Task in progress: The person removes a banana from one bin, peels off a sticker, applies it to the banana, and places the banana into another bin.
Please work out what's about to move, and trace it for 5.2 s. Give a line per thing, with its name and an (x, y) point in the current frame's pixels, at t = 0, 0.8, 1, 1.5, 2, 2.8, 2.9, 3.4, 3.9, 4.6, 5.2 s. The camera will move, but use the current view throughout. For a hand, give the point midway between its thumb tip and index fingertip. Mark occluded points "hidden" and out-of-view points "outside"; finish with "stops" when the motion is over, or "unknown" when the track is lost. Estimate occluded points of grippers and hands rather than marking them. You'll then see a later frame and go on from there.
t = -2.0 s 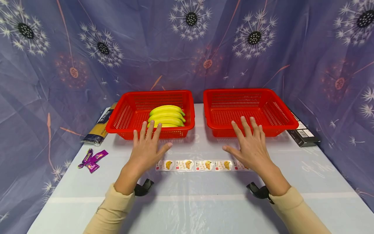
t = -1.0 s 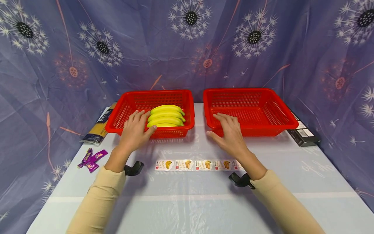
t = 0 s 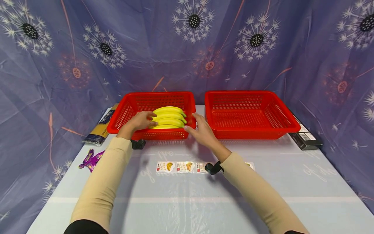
yellow banana: (166, 127) (166, 127) (168, 127) (166, 128) (167, 125) (157, 111) (155, 113) (164, 138) (187, 149) (198, 148) (204, 148)
left hand: (156, 120) (158, 127) (158, 128) (158, 128) (160, 126) (145, 114) (143, 115) (151, 142) (177, 151) (192, 149) (204, 153)
right hand: (189, 120) (188, 122) (188, 122) (188, 122) (188, 122) (188, 122) (188, 122) (188, 122) (188, 122) (188, 122) (208, 135)

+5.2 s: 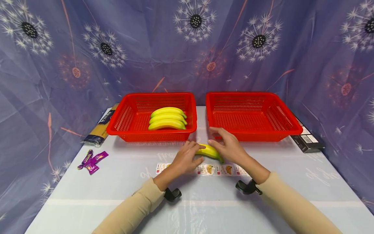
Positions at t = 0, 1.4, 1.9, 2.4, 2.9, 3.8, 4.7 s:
banana label sticker: (243, 170) (243, 170) (243, 170) (247, 179) (247, 179) (254, 173) (213, 152)
strip of banana stickers: (206, 170) (205, 178) stops
left hand: (205, 155) (232, 181) (232, 181) (232, 181) (232, 181) (231, 180) (204, 153)
right hand: (209, 136) (250, 178) (250, 180) (250, 179) (251, 182) (260, 174) (218, 154)

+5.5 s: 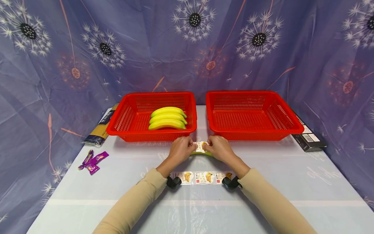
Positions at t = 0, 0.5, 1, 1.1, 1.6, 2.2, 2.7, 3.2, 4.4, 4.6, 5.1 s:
right hand: (208, 148) (208, 146) (205, 149) (204, 150) (204, 151) (204, 151) (204, 151) (200, 151) (204, 152) stops

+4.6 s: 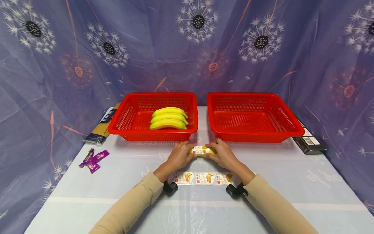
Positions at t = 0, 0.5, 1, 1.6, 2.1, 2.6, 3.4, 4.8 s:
left hand: (196, 151) (195, 152) (198, 152) (198, 151) (195, 152) (194, 152) (183, 155) (182, 156)
right hand: (205, 152) (205, 153) (205, 153) (205, 153) (202, 152) (201, 152) (197, 154) (254, 134)

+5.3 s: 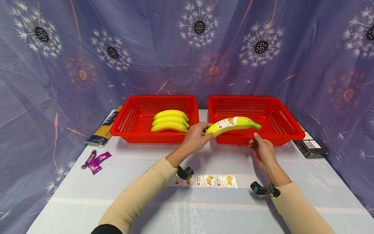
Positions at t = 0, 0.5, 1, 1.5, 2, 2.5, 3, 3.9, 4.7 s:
yellow banana: (232, 123) (244, 119) (239, 127) (235, 130) (239, 131) stops
banana label sticker: (227, 122) (241, 117) (239, 125) (238, 129) stops
left hand: (214, 131) (230, 122) (231, 128) (230, 128) (229, 127) (230, 122) (189, 114) (160, 123) (161, 123)
right hand: (255, 137) (255, 137) (255, 137) (255, 137) (255, 137) (242, 141) (209, 141) (192, 126) (192, 126)

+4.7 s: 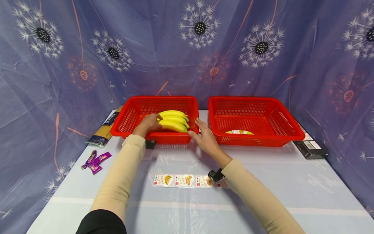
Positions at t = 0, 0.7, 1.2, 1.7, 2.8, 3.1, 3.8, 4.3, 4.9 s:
yellow banana: (171, 125) (170, 120) (162, 123) (179, 154) (197, 156) stops
left hand: (161, 123) (158, 118) (147, 128) (165, 157) (186, 157) (197, 166) (211, 184) stops
right hand: (192, 127) (192, 127) (192, 127) (192, 126) (196, 133) (210, 152) (230, 183) stops

